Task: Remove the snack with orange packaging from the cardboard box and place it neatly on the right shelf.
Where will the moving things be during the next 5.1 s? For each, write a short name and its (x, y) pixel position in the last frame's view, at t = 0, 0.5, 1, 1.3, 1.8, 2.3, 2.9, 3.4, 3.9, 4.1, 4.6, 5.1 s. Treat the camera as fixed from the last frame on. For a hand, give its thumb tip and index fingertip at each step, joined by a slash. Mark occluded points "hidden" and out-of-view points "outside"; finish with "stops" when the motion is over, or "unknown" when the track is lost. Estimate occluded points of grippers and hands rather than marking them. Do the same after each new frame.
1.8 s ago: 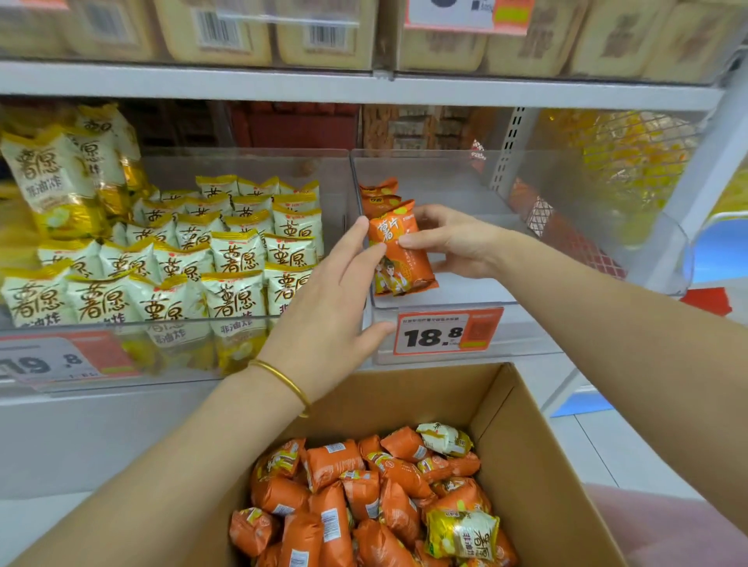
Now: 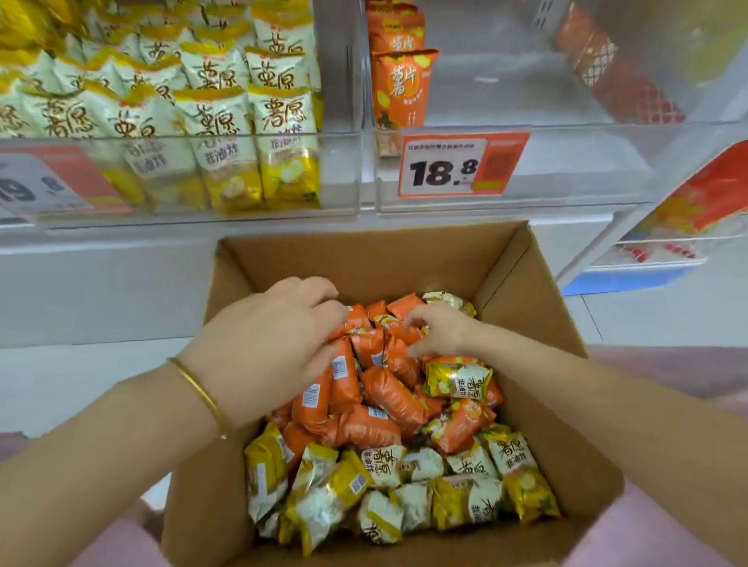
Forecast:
orange snack packet: (401, 360) (402, 364) (403, 367) (410, 355) (429, 320) (411, 309) (401, 339) (399, 323) (394, 324) (393, 330) (384, 322) (381, 291)
orange snack packet: hidden hidden (391, 328) (398, 311) (429, 248) (447, 234) (432, 295) (439, 274) (444, 284) (443, 280) (479, 276) (436, 265)

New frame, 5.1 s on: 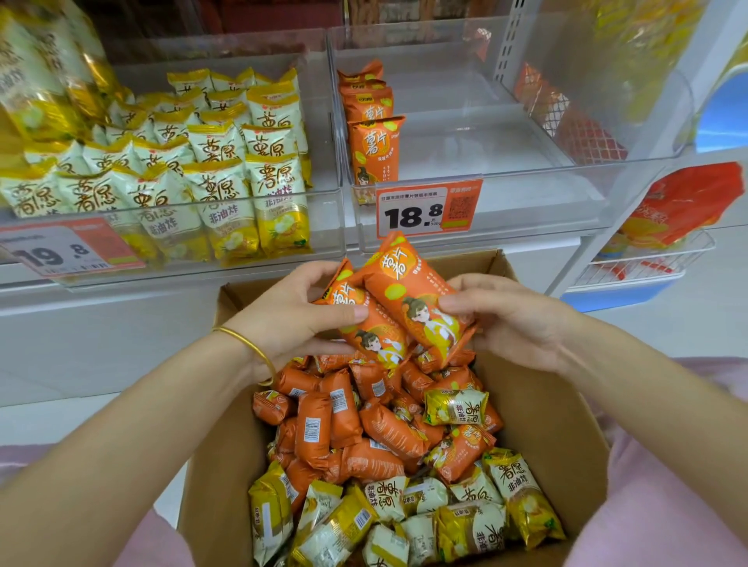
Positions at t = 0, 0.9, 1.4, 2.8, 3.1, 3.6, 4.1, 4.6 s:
orange snack packet: (367, 321) (406, 131) (346, 116) hidden hidden (386, 122) (375, 144) (365, 142)
orange snack packet: (413, 296) (469, 108) (379, 119) (379, 153) (386, 153) (393, 157) (395, 167) (391, 171)
left hand: (369, 312)/(361, 266) (373, 147)/(356, 89) (365, 189)/(351, 116) (374, 181)/(370, 111) (374, 182)/(371, 122) (378, 169)/(370, 142) (390, 161)/(374, 165) (370, 165)/(375, 156)
right hand: (441, 312)/(431, 297) (473, 97)/(415, 90) (371, 118)/(369, 105) (372, 146)/(366, 129) (394, 114)/(389, 106) (396, 118)/(387, 106) (390, 118)/(388, 132) (368, 123)/(375, 152)

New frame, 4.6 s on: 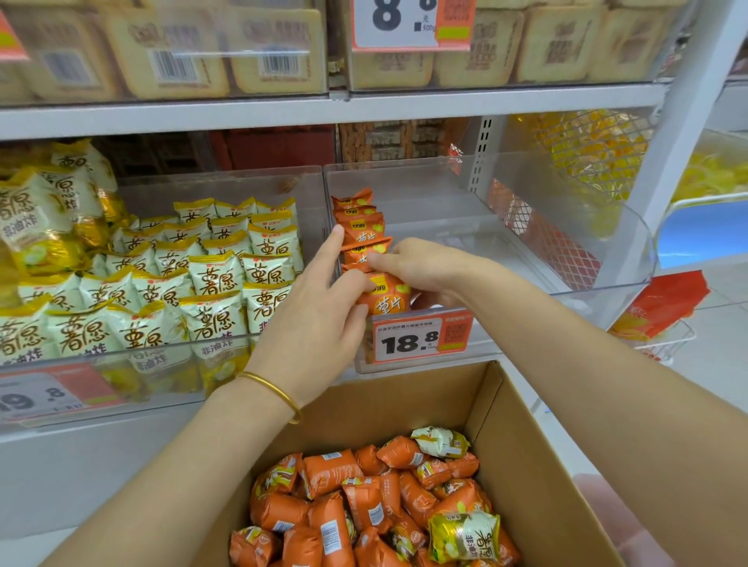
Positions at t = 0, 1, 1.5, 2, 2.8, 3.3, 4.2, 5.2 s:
orange snack packet: hidden hidden hidden (383, 535) (363, 496) (377, 501) (389, 553) (400, 467)
orange snack packet: (400, 452) (400, 452) (400, 452) (400, 452) (403, 458) (403, 466) (428, 484) (458, 488)
left hand: (367, 300)/(371, 289) (366, 309)/(355, 262) (365, 307)/(359, 268) (367, 526)/(364, 512) (342, 516)/(343, 479) (350, 511)/(347, 480) (419, 507)/(394, 451) (405, 472)/(377, 371)
right hand: (363, 253)/(369, 277) (368, 290)/(396, 279) (375, 282)/(403, 280) (428, 451)/(432, 449) (357, 518)/(372, 473) (375, 522)/(385, 487) (441, 471)/(438, 416) (480, 514)/(414, 409)

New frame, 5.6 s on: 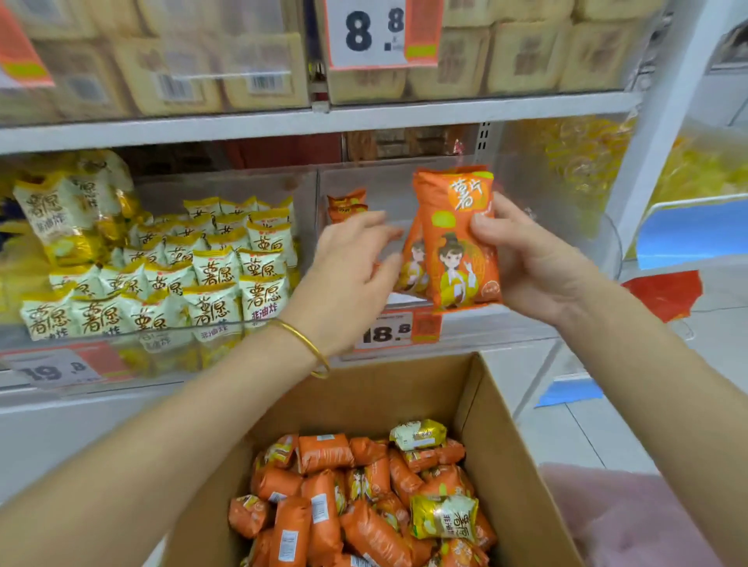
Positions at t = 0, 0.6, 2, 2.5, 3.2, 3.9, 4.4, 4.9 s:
orange snack packet: (413, 260) (391, 199) stops
orange snack packet: (458, 238) (389, 235) (392, 226) stops
orange snack packet: hidden hidden (370, 553) (392, 551) (426, 512) (421, 560) (380, 506) (340, 460)
orange snack packet: hidden hidden hidden hidden (420, 476) (412, 521) (372, 431) (407, 433)
left hand: (392, 245)/(399, 222) (358, 225)/(350, 231) (334, 455)/(344, 457) (357, 447)/(359, 443) (369, 458)/(377, 446) (353, 470)/(365, 453) (379, 437)/(362, 436) (359, 435)/(344, 414)
right hand: (474, 229)/(436, 201) (389, 244)/(385, 211) (418, 446)/(404, 436) (358, 552)/(380, 511) (407, 488)/(432, 474) (395, 538)/(420, 515) (348, 492)/(373, 471) (411, 439)/(393, 394)

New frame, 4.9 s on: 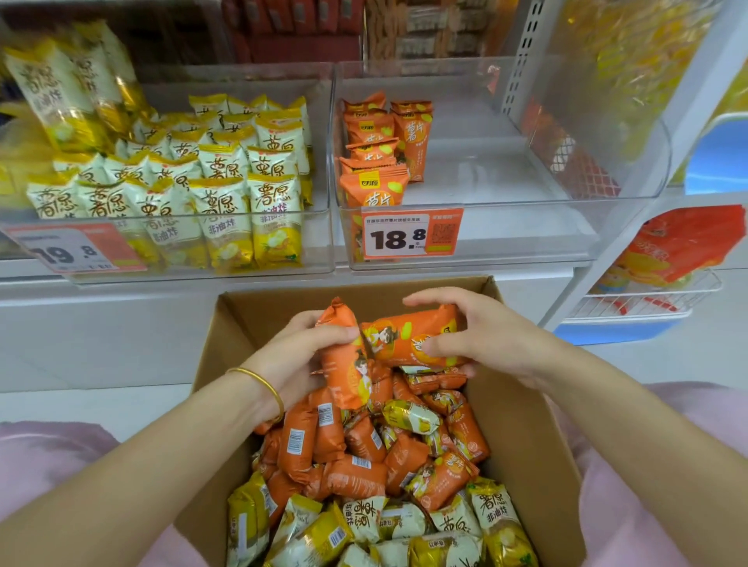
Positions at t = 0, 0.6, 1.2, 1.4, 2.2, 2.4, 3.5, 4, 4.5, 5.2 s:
orange snack packet: (345, 357) (359, 339) (474, 57) (448, 134) (416, 129) (418, 127) (415, 137) stops
orange snack packet: (413, 337) (419, 346) (496, 128) (464, 146) (426, 175) (419, 175) (421, 167) stops
orange snack packet: hidden hidden hidden hidden hidden hidden (365, 365) (356, 383) (356, 383) (366, 372)
orange snack packet: hidden hidden hidden hidden hidden hidden (377, 391) (387, 388) (395, 386) (385, 407)
left hand: (365, 338)/(351, 323) (379, 315)/(378, 311) (410, 120)/(409, 96) (372, 133)/(379, 111) (371, 142)/(381, 136) (370, 143)/(379, 137) (312, 333)/(319, 327) (292, 376)/(300, 366) (293, 370)/(296, 362) (323, 406)/(325, 337)
right hand: (416, 345)/(401, 303) (417, 323)/(402, 300) (487, 104)/(495, 70) (450, 125)/(450, 106) (419, 165)/(440, 144) (410, 164)/(436, 147) (363, 377)/(360, 352) (342, 388)/(349, 357) (352, 375)/(357, 370) (389, 387)/(392, 379)

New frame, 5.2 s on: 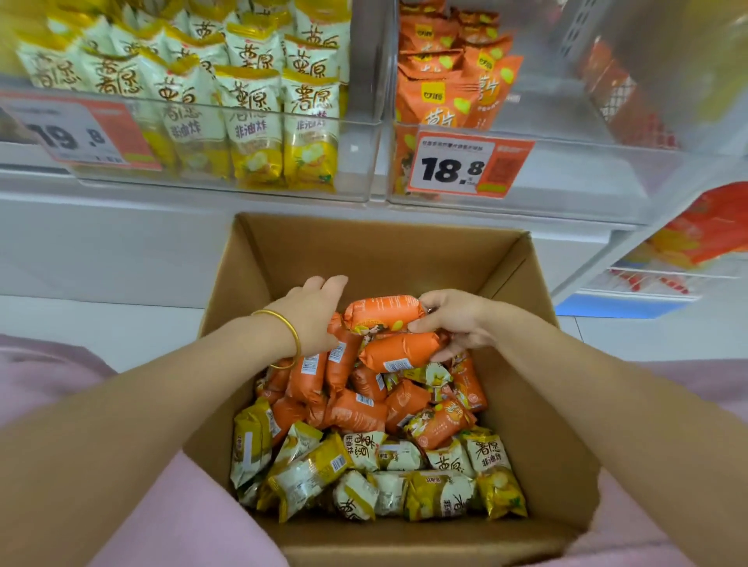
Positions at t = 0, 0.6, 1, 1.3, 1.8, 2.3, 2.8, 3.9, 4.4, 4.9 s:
orange snack packet: (383, 314) (344, 287) (349, 303) (348, 301) (331, 278) (337, 271) (356, 268) outside (517, 23) (491, 82)
orange snack packet: (400, 351) (440, 309) (402, 285) (417, 279) (416, 280) (385, 295) (389, 306) outside (532, 71) (505, 126)
left hand: (340, 342)/(347, 273) (353, 297)/(337, 291) (365, 296)/(346, 290) (360, 293)/(342, 286) (347, 272)/(328, 265) (354, 271)/(343, 275) (365, 273)/(345, 261) (468, 39)/(474, 24) (462, 80)/(457, 60) (459, 63)/(466, 32)
right hand: (407, 331)/(408, 324) (442, 290)/(438, 277) (405, 285)/(398, 264) (422, 275)/(416, 265) (440, 262)/(428, 264) (424, 317)/(416, 295) (401, 296)/(399, 283) outside (532, 58)/(528, 7) (521, 75)/(521, 44)

